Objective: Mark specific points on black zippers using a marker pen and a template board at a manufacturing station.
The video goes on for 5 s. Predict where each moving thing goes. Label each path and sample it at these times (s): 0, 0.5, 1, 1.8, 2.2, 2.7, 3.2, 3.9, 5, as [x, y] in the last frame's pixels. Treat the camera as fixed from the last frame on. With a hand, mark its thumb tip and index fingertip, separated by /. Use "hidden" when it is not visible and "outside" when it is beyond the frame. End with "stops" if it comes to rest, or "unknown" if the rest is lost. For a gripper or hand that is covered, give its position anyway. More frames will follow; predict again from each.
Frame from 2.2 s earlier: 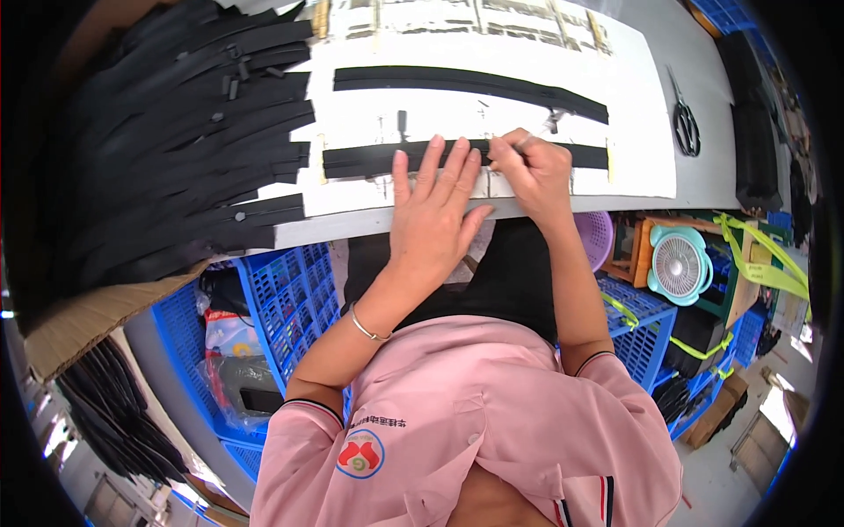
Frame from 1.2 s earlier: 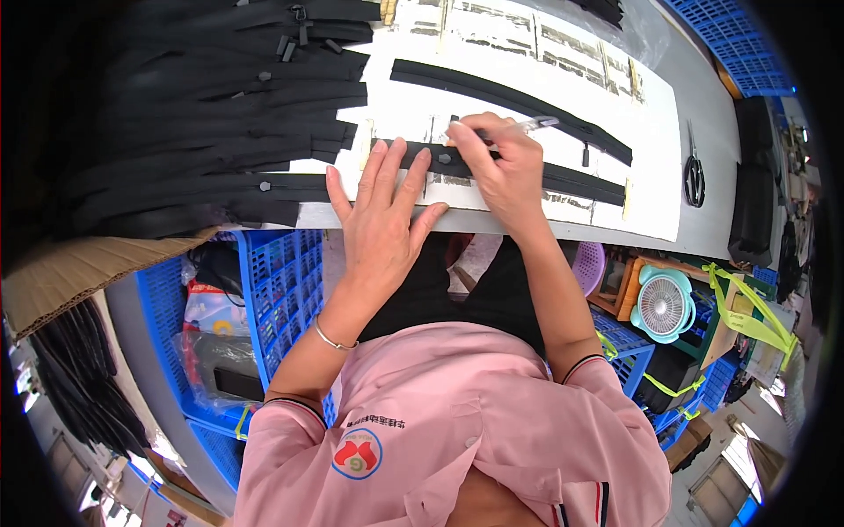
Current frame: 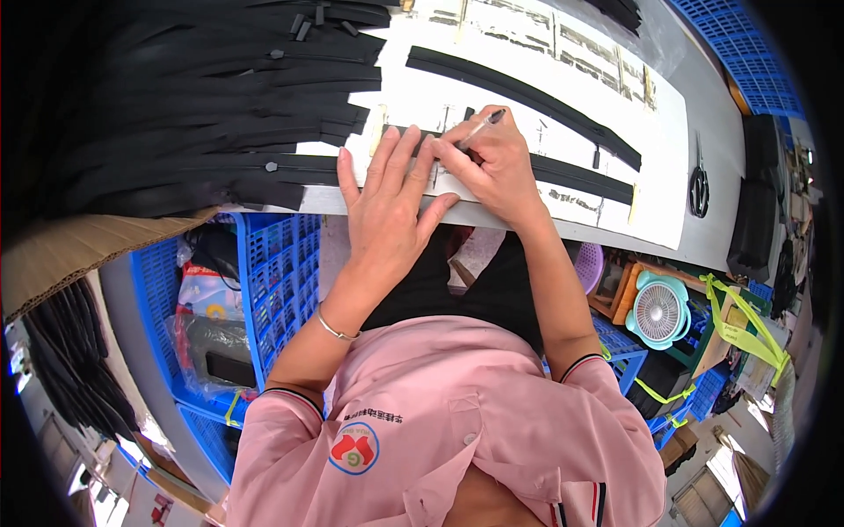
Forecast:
clear marker pen: [475, 132] [544, 202] [576, 208] [597, 250] [611, 246] [516, 138] [496, 136] [545, 165] [576, 171]
black zipper: [517, 162] [517, 130] [563, 78] stops
black zipper: [224, 169] [231, 172] [277, 155] [513, 154] [511, 163] stops
left hand: [447, 199]/[426, 144] [292, 193]/[309, 141] [343, 155]/[368, 130] [462, 202]/[452, 142] [441, 207]/[421, 144] [449, 204]/[428, 145] [450, 203]/[429, 144] [445, 204]/[423, 145] [509, 224]/[512, 176]
right hand: [436, 151]/[447, 152] [535, 172]/[539, 137] [558, 170]/[580, 146] [587, 217]/[614, 192] [605, 214]/[619, 190] [465, 130]/[461, 128] [452, 128]/[453, 129] [497, 151]/[492, 153] [545, 161]/[539, 166]

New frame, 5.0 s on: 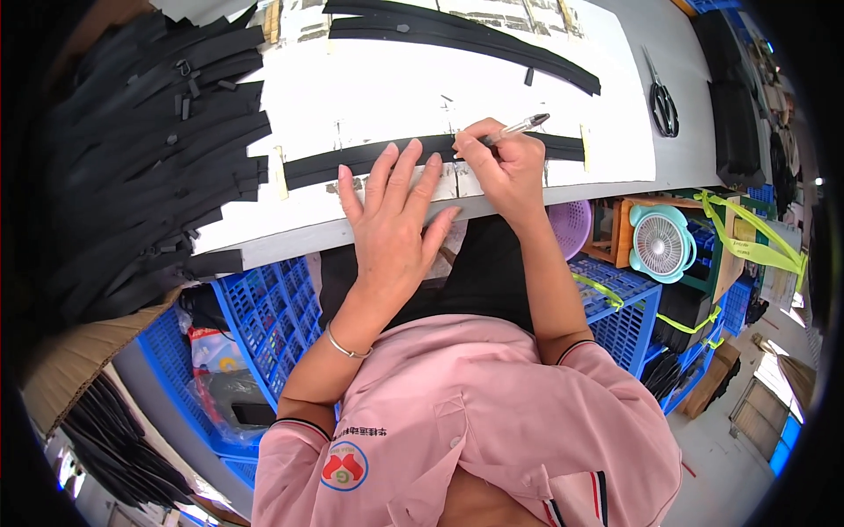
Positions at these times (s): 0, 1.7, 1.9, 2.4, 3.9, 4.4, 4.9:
clear marker pen: [504, 134] [569, 137] [559, 134] [606, 159] [589, 128] [610, 143] [523, 204]
black zipper: [439, 148] [439, 148] [439, 148] [450, 77] [444, 50] stops
black zipper: hidden hidden hidden hidden [164, 226] [221, 180] [412, 161]
left hand: [450, 213]/[436, 163] [522, 152]/[522, 142] [515, 155]/[518, 140] [508, 118]/[507, 88] [209, 206]/[210, 186] [299, 144]/[301, 130] [468, 195]/[469, 141]
right hand: [465, 136]/[462, 143] [542, 138]/[538, 142] [539, 141]/[535, 145] [574, 146]/[566, 148] [562, 118]/[552, 119] [573, 124]/[567, 113] [508, 183]/[528, 151]

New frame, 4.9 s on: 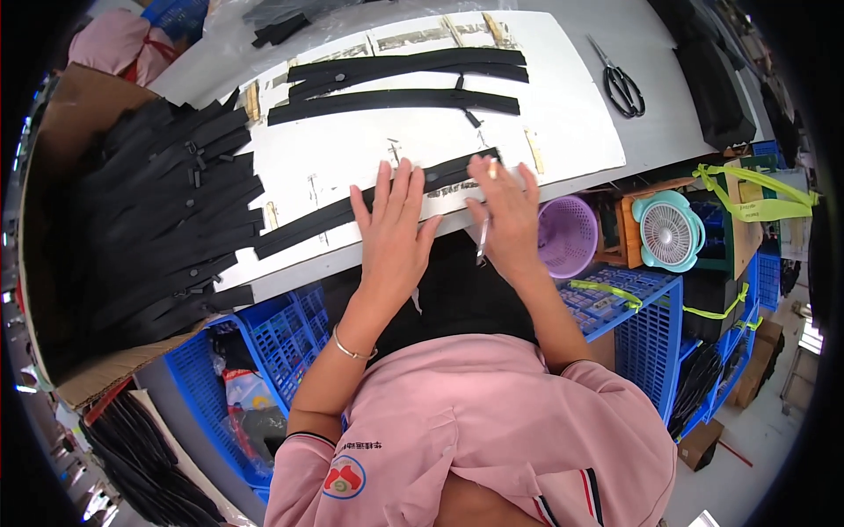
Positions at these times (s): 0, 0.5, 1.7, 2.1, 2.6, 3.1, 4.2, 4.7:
clear marker pen: [485, 217] [531, 206] [364, 177] [356, 180] [351, 194] [448, 151] [434, 164] [539, 136]
black zipper: [376, 198] [397, 189] [395, 182] stops
left hand: [433, 219]/[421, 171] [355, 245]/[321, 209] [356, 237]/[308, 204] [355, 238]/[314, 203] [351, 240]/[311, 205] [343, 241]/[306, 205] [400, 197]/[396, 190] [404, 196]/[402, 186]
right hand: [470, 201]/[476, 167] [523, 183]/[520, 156] [329, 189]/[334, 190] [324, 191]/[329, 187] [330, 211]/[337, 212] [411, 156]/[413, 162] [405, 176]/[412, 181] [504, 135]/[496, 140]

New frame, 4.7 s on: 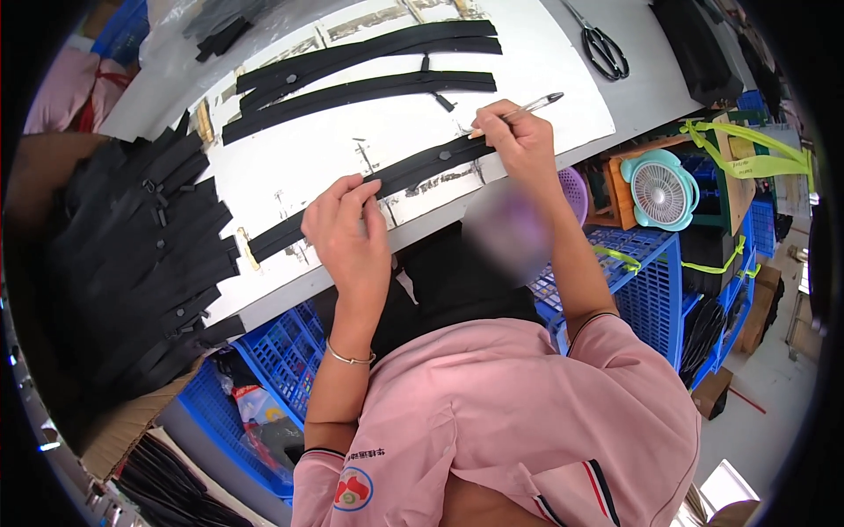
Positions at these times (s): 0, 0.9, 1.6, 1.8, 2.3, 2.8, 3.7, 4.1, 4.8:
clear marker pen: [518, 112] [494, 117] [522, 84] [516, 81] [496, 83] [470, 129] [459, 110] [472, 198] [530, 180]
black zipper: [380, 184] [380, 184] [380, 184] [380, 184] [380, 184] [354, 181] [349, 84] stops
black zipper: hidden hidden hidden hidden hidden hidden [145, 295] [299, 210] [378, 179]
left hand: [380, 199]/[376, 189] [452, 159]/[449, 151] outside unknown
right hand: [480, 116]/[472, 122] [465, 130]/[464, 135] [486, 85]/[475, 97] [477, 83]/[468, 97] [463, 78]/[456, 76] [431, 149]/[448, 96] [436, 97]/[448, 74] [445, 171]/[458, 148] [511, 155]/[512, 133]

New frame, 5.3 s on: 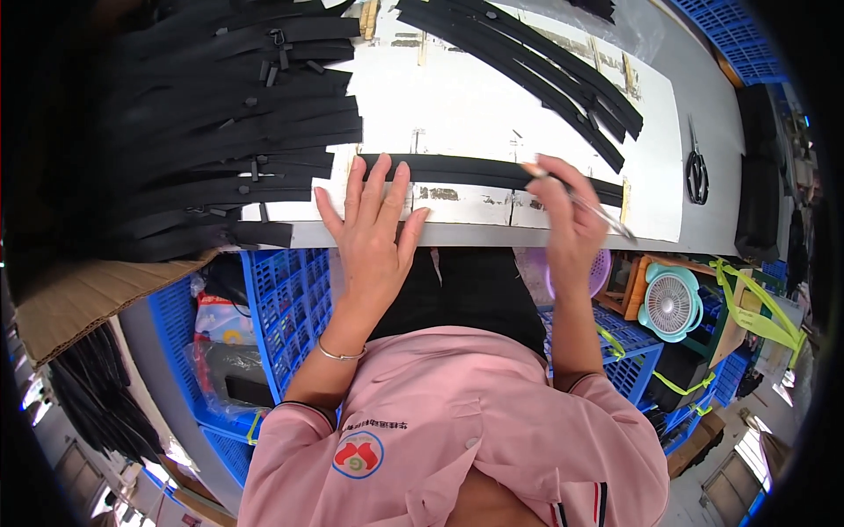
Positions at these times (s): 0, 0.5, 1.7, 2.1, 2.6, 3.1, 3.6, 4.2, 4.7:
clear marker pen: [578, 200] [475, 148] [567, 166] [557, 163] [557, 167] [547, 166] [631, 188] [618, 188] [611, 188]
left hand: [422, 214]/[404, 170] [427, 213]/[407, 172] [420, 215]/[404, 172] [417, 213]/[402, 172] [494, 184]/[496, 173] [493, 183]/[496, 175] [509, 186]/[512, 177] [568, 193]/[573, 185] [567, 191]/[571, 183]
right hand: [542, 182]/[536, 167] [431, 151]/[432, 149] [534, 154]/[530, 158] [525, 154]/[525, 160] [525, 155]/[526, 160] [522, 168]/[523, 177] [605, 172]/[599, 171] [592, 174]/[590, 174] [587, 181]/[584, 186]

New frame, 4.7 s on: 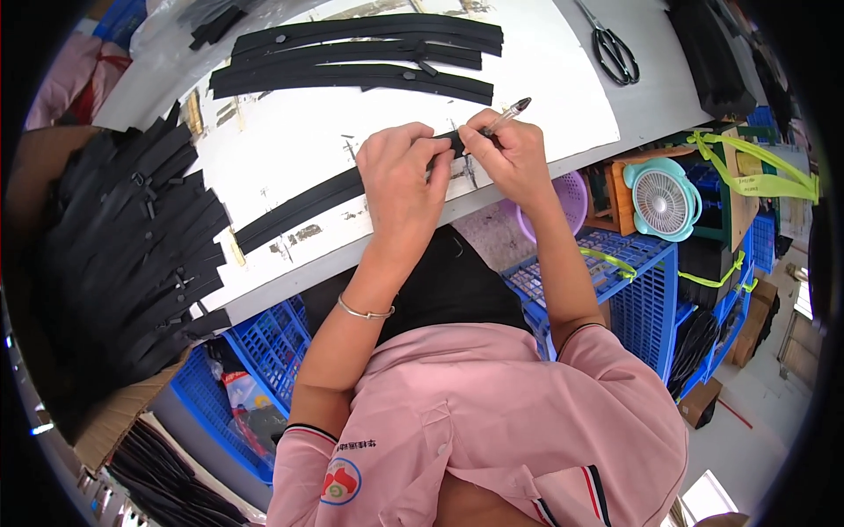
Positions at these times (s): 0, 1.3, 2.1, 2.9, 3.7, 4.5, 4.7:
clear marker pen: [496, 124] [544, 112] [517, 196] [400, 160] [318, 185] [419, 138] [417, 139]
black zipper: hidden [145, 285] [370, 181] stops
left hand: [446, 154]/[443, 145] [200, 236]/[195, 228] [374, 223]/[361, 185] [312, 252]/[279, 225] stops
right hand: [462, 132]/[465, 138] [502, 107]/[497, 110] [501, 164]/[509, 136] [351, 172]/[347, 163] [284, 210]/[292, 205] [376, 152]/[380, 154] [374, 153]/[379, 157]

